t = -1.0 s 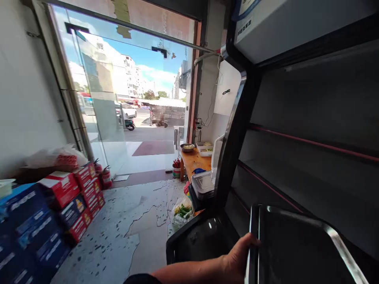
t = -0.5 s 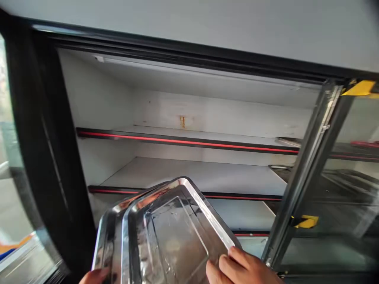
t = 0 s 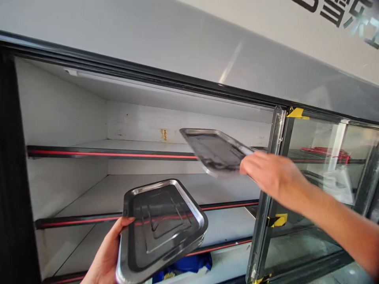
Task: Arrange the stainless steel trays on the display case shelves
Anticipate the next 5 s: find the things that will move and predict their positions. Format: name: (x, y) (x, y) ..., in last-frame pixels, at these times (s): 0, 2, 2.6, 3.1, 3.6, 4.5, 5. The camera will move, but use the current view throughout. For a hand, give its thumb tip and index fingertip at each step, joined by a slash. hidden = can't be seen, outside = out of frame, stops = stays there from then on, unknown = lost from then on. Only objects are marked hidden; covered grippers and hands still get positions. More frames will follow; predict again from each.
stack of stainless steel trays: (161, 225) hidden (164, 209) (167, 208) (170, 208) (172, 205) (170, 204)
stainless steel tray: (218, 151) (243, 150) stops
stainless steel tray: hidden hidden (163, 199) (166, 185) (173, 154) (219, 148) (216, 148)
right hand: (245, 169)/(247, 175) (212, 157)/(214, 158) (181, 211)/(184, 216) unknown

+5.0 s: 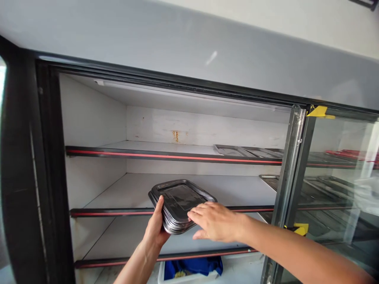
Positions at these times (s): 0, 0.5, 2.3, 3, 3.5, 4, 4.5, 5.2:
stack of stainless steel trays: (181, 204) hidden (186, 205) (186, 204) (183, 209) (171, 203) (149, 209) (148, 210)
stainless steel tray: hidden (177, 198) (198, 149) stops
stainless steel tray: hidden hidden hidden hidden (178, 194) (153, 168) (144, 141) (155, 146)
right hand: (193, 229)/(195, 221) (186, 210)/(193, 215) (202, 153)/(203, 153) (194, 154)/(198, 159) (189, 200)/(194, 208) (172, 183)/(189, 182) (142, 142)/(144, 140) (128, 213)/(144, 201)

